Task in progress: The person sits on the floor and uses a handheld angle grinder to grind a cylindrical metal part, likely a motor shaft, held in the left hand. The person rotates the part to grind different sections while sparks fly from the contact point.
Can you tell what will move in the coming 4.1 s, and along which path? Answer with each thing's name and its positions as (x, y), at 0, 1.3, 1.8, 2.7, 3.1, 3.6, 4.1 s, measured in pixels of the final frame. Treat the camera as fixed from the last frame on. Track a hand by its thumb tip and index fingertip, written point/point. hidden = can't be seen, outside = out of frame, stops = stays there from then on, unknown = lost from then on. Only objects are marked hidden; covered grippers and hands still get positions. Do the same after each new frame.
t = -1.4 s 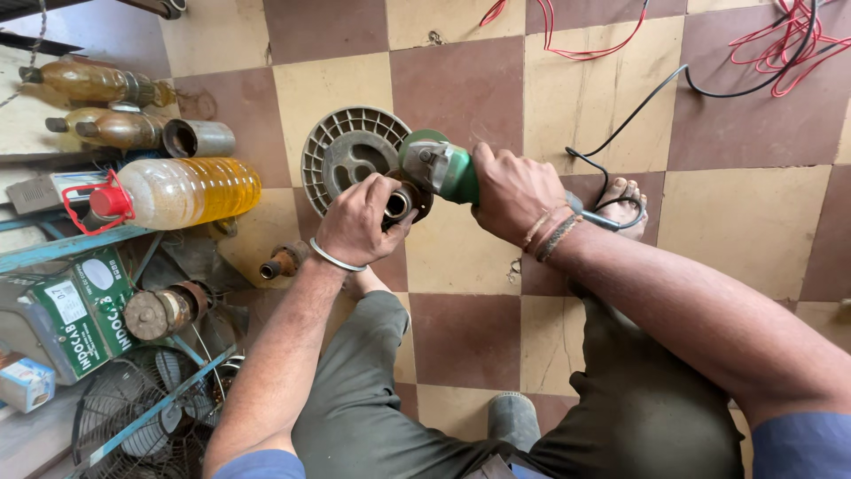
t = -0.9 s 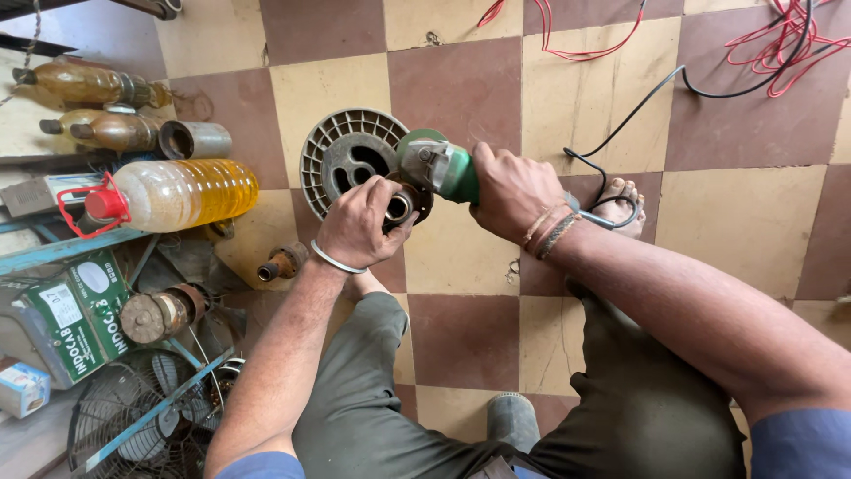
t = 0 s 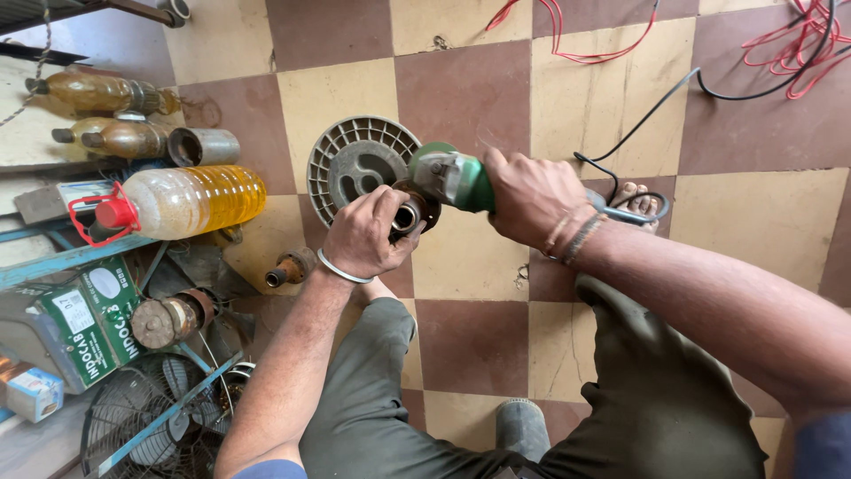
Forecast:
green angle grinder: (473, 184) (469, 174) (432, 171) (431, 192) (435, 192) (430, 173) (418, 155)
rusty flanged metal shaft: (410, 212) (376, 182) (364, 187) (356, 198) (356, 201) (359, 201) (367, 200)
left hand: (418, 223)/(404, 199) (388, 199)/(372, 170) (381, 195)/(346, 178) (376, 205)/(346, 187) (377, 207)/(348, 185) (378, 207)/(346, 183) (379, 208)/(352, 188)
right hand: (502, 201)/(500, 172) (482, 206)/(499, 170) (453, 201)/(464, 167) (449, 219)/(457, 182) (453, 213)/(461, 178) (447, 197)/(452, 161) (448, 171)/(444, 139)

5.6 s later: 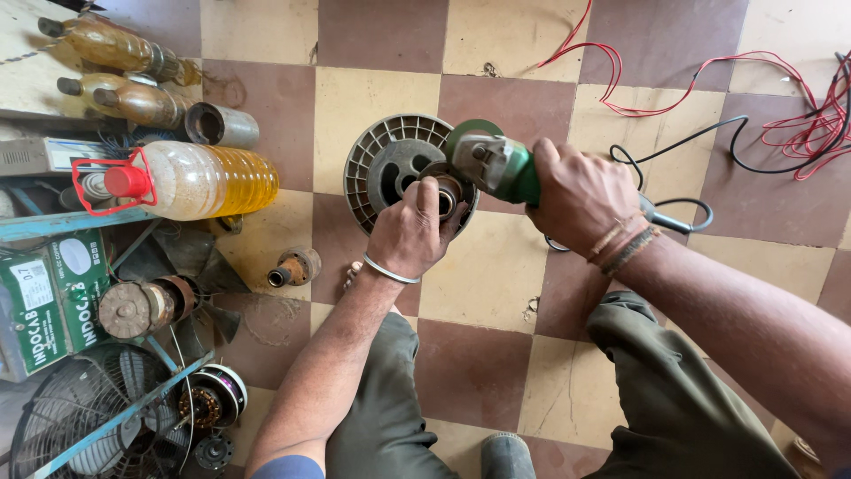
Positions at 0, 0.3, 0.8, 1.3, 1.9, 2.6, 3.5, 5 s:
green angle grinder: (519, 174) (524, 173) (519, 169) (528, 182) (515, 170) (491, 148) (522, 159) (561, 199)
left hand: (463, 205)/(434, 182) (463, 207)/(433, 182) (464, 206)/(434, 179) (464, 206)/(436, 177) (462, 207)/(434, 181) (454, 208)/(433, 179) (462, 202)/(435, 177) (455, 217)/(448, 192)
right hand: (537, 198)/(551, 164) (546, 195)/(558, 162) (544, 191)/(557, 159) (553, 202)/(563, 171) (541, 189)/(549, 158) (522, 158)/(524, 130) (539, 181)/(551, 144) (551, 231)/(583, 191)

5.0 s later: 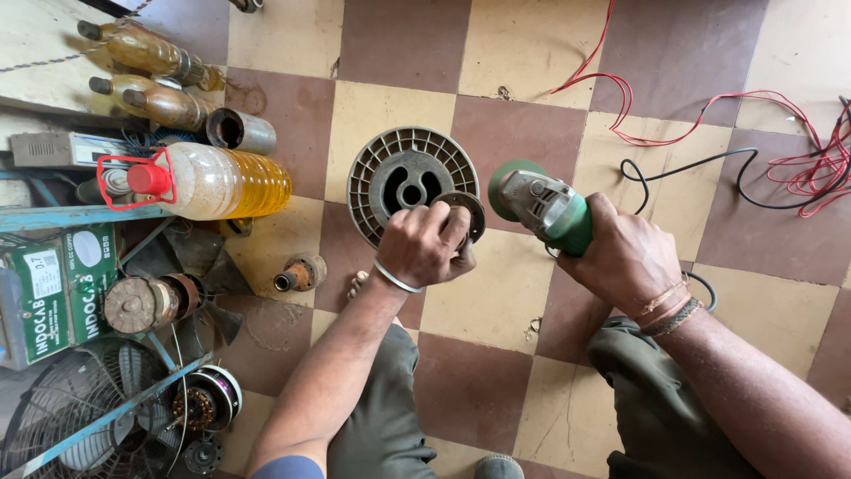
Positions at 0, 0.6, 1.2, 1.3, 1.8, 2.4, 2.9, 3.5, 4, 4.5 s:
green angle grinder: (568, 224) (639, 211) (615, 214) (596, 219) (516, 203) (511, 204) (508, 205) (510, 207) (514, 212) (507, 203)
rusty flanged metal shaft: (456, 222) (442, 197) (429, 206) stops
left hand: (463, 234)/(458, 210) (463, 203)/(443, 186) (446, 205)/(424, 181) (448, 199)/(421, 183) (436, 208)/(415, 188) stops
right hand: (556, 254)/(589, 217) (614, 251)/(621, 250) (600, 261)/(631, 219) (581, 256)/(611, 214) (528, 234)/(544, 192) (525, 234)/(539, 194) (519, 235)/(534, 198) (520, 235)/(536, 199) (524, 242)/(541, 204) (519, 231)/(532, 195)

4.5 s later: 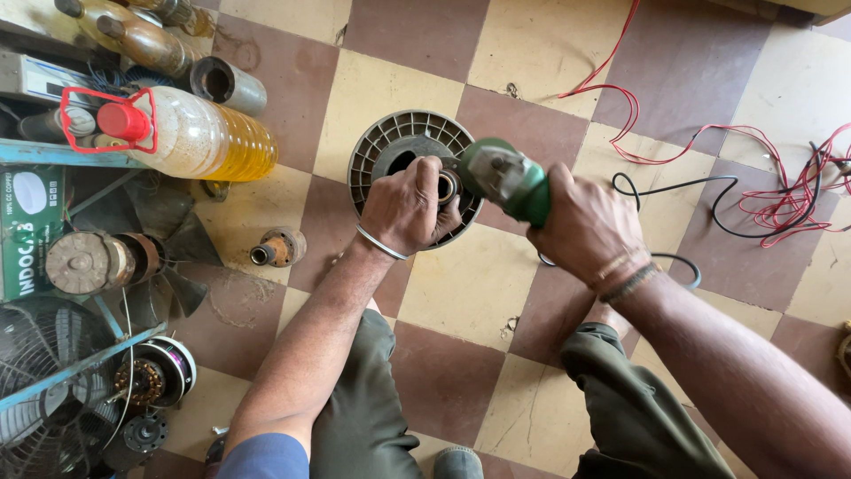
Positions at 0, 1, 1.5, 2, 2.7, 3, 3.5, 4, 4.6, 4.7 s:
green angle grinder: (529, 194) (555, 228) (558, 209) (522, 198) (505, 169) (518, 183) (516, 183) (516, 184) stops
left hand: (455, 192)/(436, 168) (461, 185)/(441, 170) (452, 193)/(437, 164) (442, 194)/(428, 168) (424, 174)/(425, 165) stops
right hand: (537, 225)/(556, 189) (560, 261)/(584, 223) (556, 240)/(586, 206) (530, 231)/(553, 192) (528, 196)/(538, 165) (545, 211)/(554, 180) (550, 210)/(556, 179) (545, 211)/(554, 180) (544, 223)/(562, 185) (545, 219)/(559, 185)

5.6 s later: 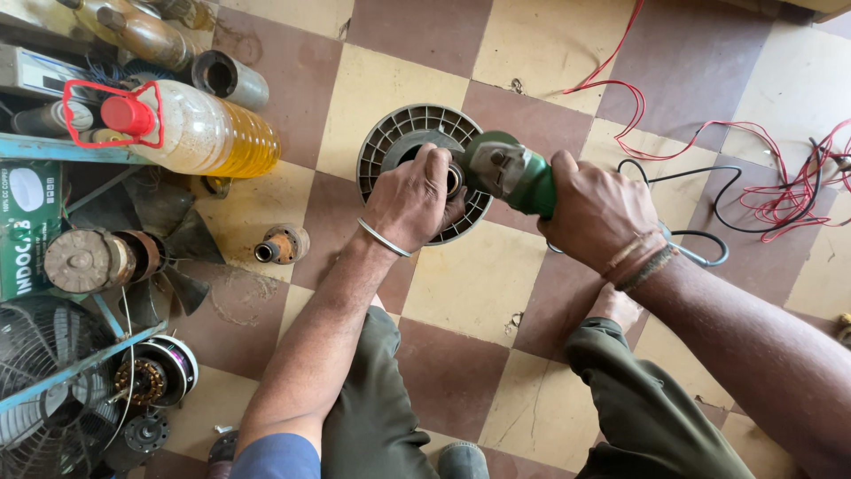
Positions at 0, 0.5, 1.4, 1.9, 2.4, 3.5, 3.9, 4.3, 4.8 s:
green angle grinder: (533, 185) (536, 191) (541, 203) (534, 182) (502, 148) (630, 249) (640, 257) (648, 261) (652, 263)
left hand: (463, 187)/(443, 163) (462, 189)/(442, 163) (461, 191)/(441, 165) (460, 193)/(442, 163) (456, 196)/(436, 164) (463, 198)/(433, 185) (464, 196)/(434, 183) (442, 165)/(420, 169) (435, 172)/(428, 192)
right hand: (553, 217)/(568, 181) (557, 219)/(570, 185) (564, 228)/(575, 199) (554, 211)/(567, 177) (540, 169)/(540, 138) (610, 259)/(608, 247) (638, 237)/(611, 246) (634, 261)/(611, 249) (633, 267)/(622, 258)

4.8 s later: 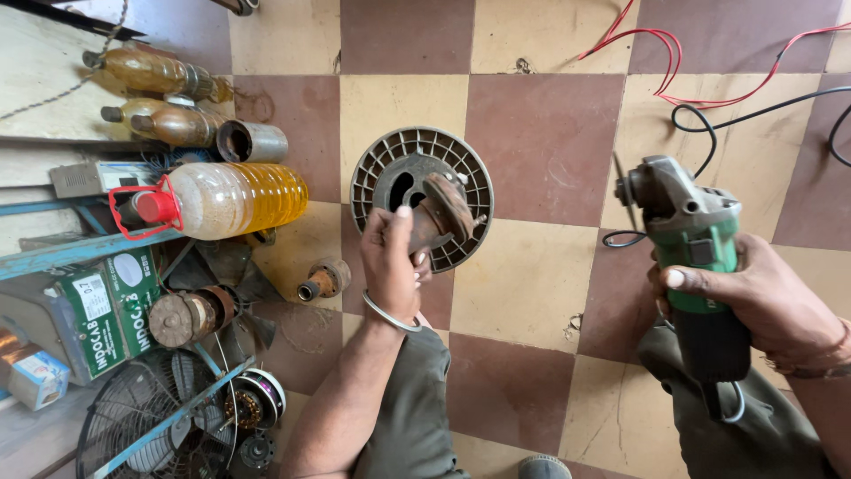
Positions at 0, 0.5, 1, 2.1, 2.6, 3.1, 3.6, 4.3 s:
green angle grinder: (698, 266) (725, 273) (720, 263) (706, 264) stops
rusty flanged metal shaft: (435, 217) (441, 250) (439, 250) (431, 253) (422, 245) (399, 230) (399, 225) (404, 221)
grey ribbed plastic spool: (422, 198) (422, 198) (422, 198) (422, 198) (429, 184) (432, 178) (428, 172) (429, 170)
left hand: (401, 211)/(402, 231) (456, 260)/(435, 244) (454, 253)/(426, 240) (463, 264)/(403, 226) (437, 257)/(411, 214) (417, 243)/(381, 210) (421, 239)/(381, 205) (430, 246)/(388, 208)
right hand: (667, 276)/(662, 260) (699, 281)/(687, 267) (703, 275)/(689, 263) (682, 270)/(673, 258) (674, 272)/(664, 262) stops

